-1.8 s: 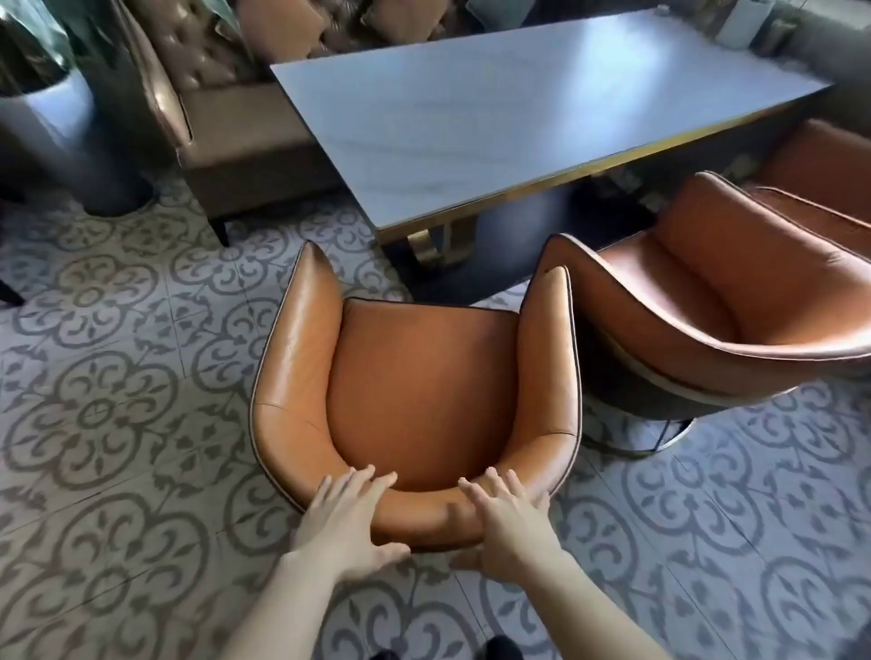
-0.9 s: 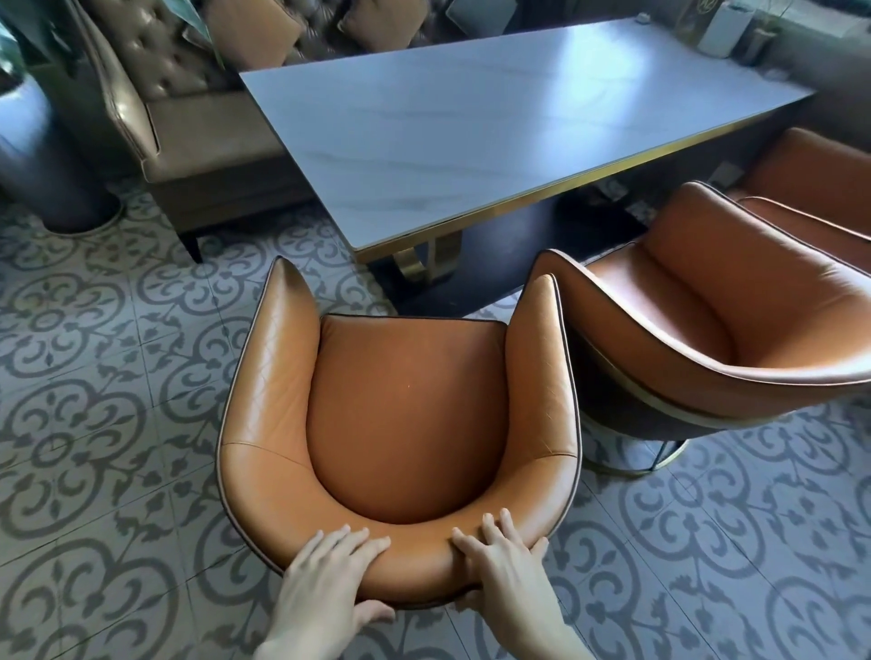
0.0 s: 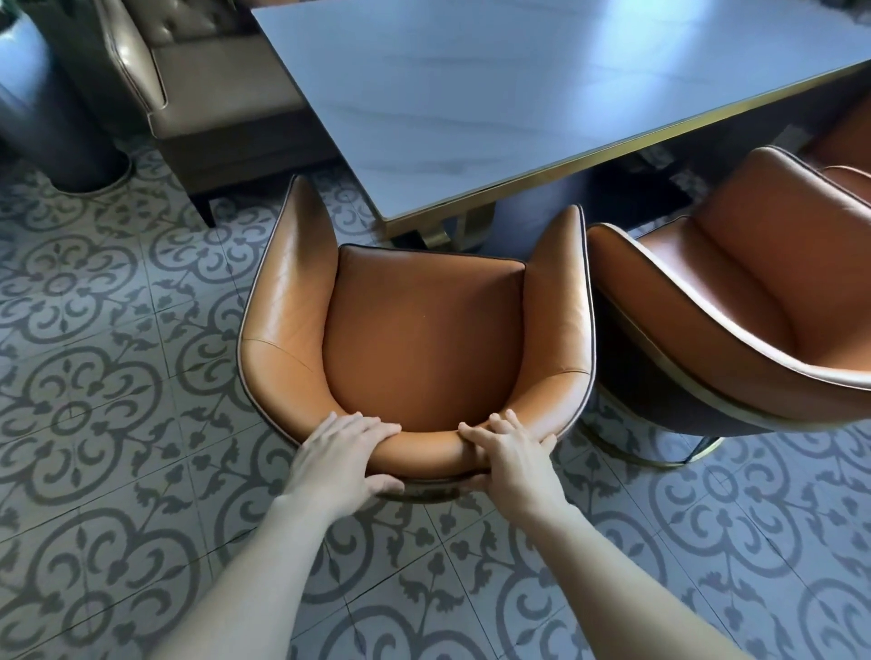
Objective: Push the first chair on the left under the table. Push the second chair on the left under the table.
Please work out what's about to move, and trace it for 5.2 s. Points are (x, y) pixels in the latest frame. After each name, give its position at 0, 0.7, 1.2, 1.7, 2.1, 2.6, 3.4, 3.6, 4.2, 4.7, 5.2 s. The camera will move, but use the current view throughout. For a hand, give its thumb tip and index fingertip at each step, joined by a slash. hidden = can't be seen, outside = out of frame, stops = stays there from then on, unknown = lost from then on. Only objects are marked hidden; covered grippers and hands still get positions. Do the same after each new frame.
orange leather armchair: (742, 306) (742, 306) (742, 306) (742, 306) (742, 306) (742, 306) (752, 310) (742, 302) (707, 271) (681, 248) (692, 239)
left hand: (406, 474)/(399, 413) (535, 526)/(505, 414) outside outside outside outside outside outside unknown
right hand: (467, 478)/(462, 420) (572, 517)/(596, 422) outside outside outside outside outside outside unknown

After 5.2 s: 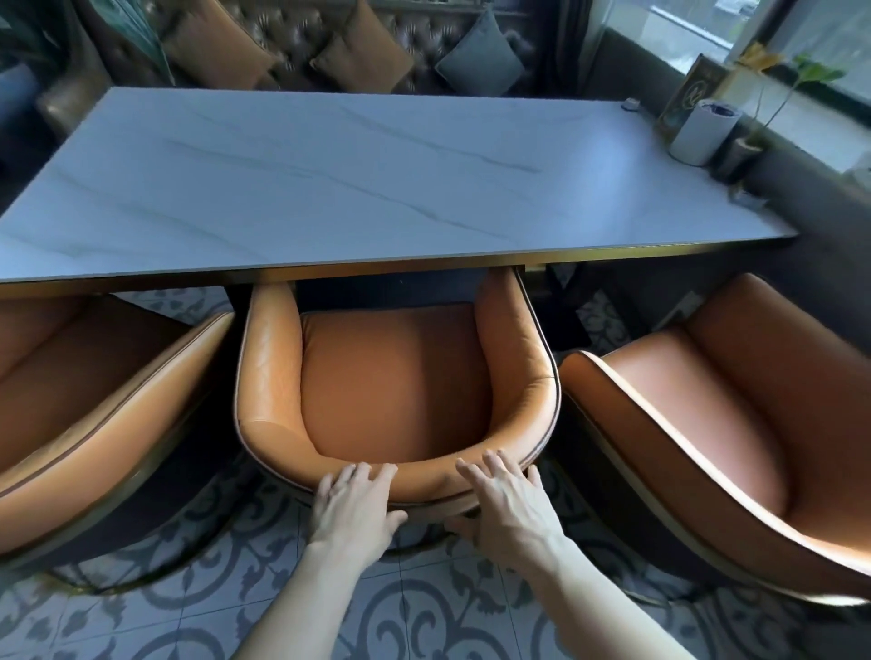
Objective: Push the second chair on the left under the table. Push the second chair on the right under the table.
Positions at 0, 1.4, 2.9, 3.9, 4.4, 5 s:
orange leather armchair: (721, 435) (721, 435) (736, 431) (672, 352) stops
left hand: (409, 500)/(395, 453) outside outside (827, 423)/(812, 382) (865, 419)/(818, 361) (859, 421)/(821, 379)
right hand: (451, 518)/(459, 453) outside outside (867, 416)/(833, 372) outside/(849, 346) outside/(850, 368)

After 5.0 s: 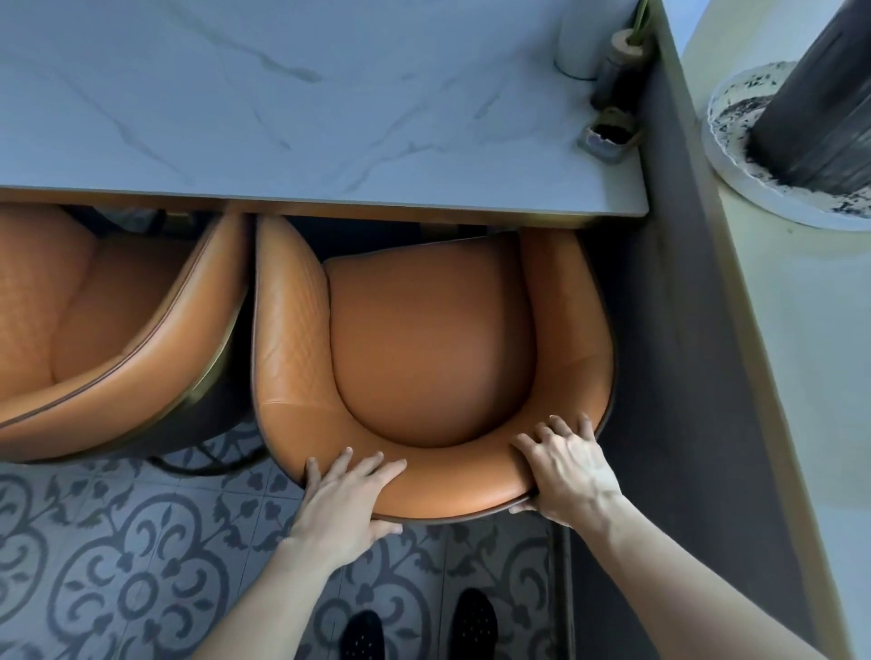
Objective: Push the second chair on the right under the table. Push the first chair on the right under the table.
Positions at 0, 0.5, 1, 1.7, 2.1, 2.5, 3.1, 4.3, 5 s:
orange leather armchair: (433, 347) (427, 374) (425, 380) (435, 349) stops
left hand: (401, 520)/(403, 447) (357, 558)/(371, 485) (354, 568)/(364, 491) (364, 499)/(377, 431) (368, 500)/(373, 428) (371, 502)/(350, 407) outside outside outside
right hand: (509, 509)/(519, 440) (469, 574)/(493, 493) (426, 595)/(490, 494) (447, 520)/(491, 430) (443, 519)/(485, 433) (429, 503)/(479, 417) (99, 591)/(236, 443) outside outside

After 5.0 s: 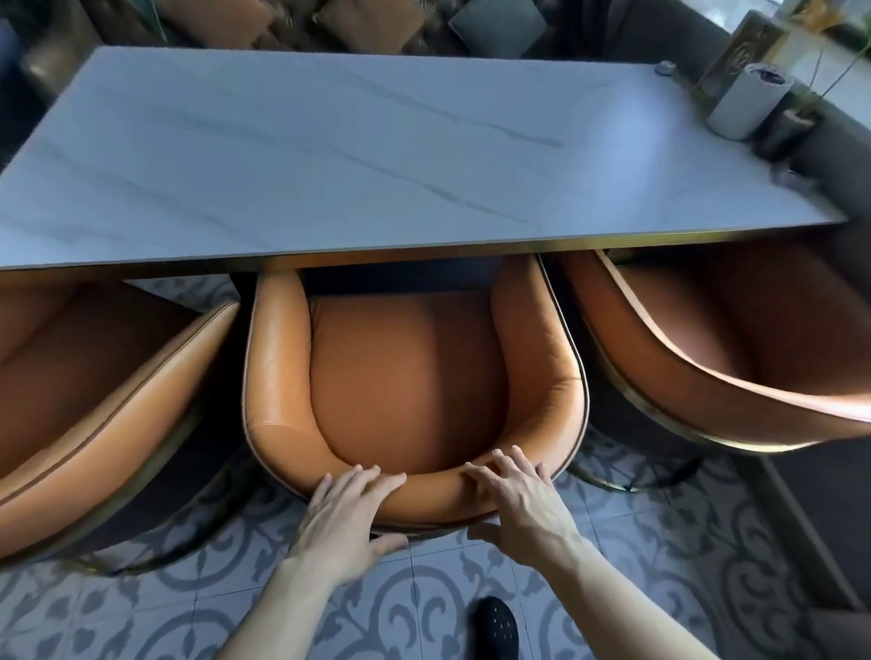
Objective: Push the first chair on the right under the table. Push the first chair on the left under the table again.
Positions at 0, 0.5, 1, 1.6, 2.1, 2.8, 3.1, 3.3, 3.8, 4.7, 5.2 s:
orange leather armchair: (88, 408) (88, 408) (88, 408) (88, 408) (88, 408) (88, 408) (88, 408) (88, 408) (88, 408) (59, 410) (60, 430)
orange leather armchair: (411, 385) (411, 383) (412, 369) (417, 366) (386, 365) stops
left hand: (408, 528)/(404, 464) (403, 532)/(406, 478) (410, 479)/(412, 435) (410, 465)/(389, 420) (192, 493)/(170, 415) outside outside outside outside outside unknown
right hand: (469, 526)/(466, 454) (468, 506)/(463, 450) (474, 480)/(467, 429) (473, 461)/(487, 404) (296, 494)/(344, 390) outside outside outside outside outside unknown

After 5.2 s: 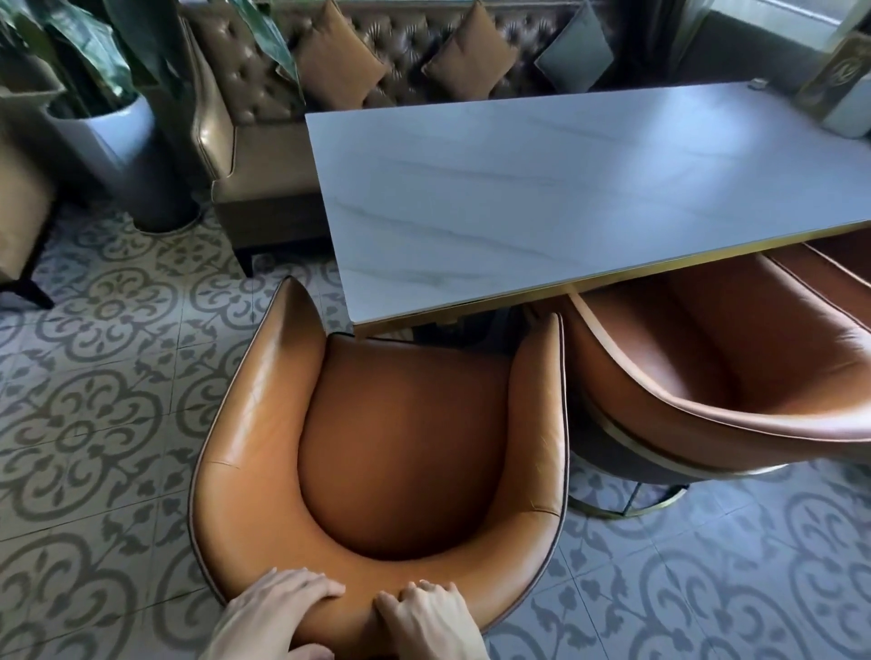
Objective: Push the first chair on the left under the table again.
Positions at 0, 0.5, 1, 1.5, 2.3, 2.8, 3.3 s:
orange leather armchair: (401, 462) (422, 481) (448, 503) (443, 499) (441, 471) (424, 441) (427, 444)

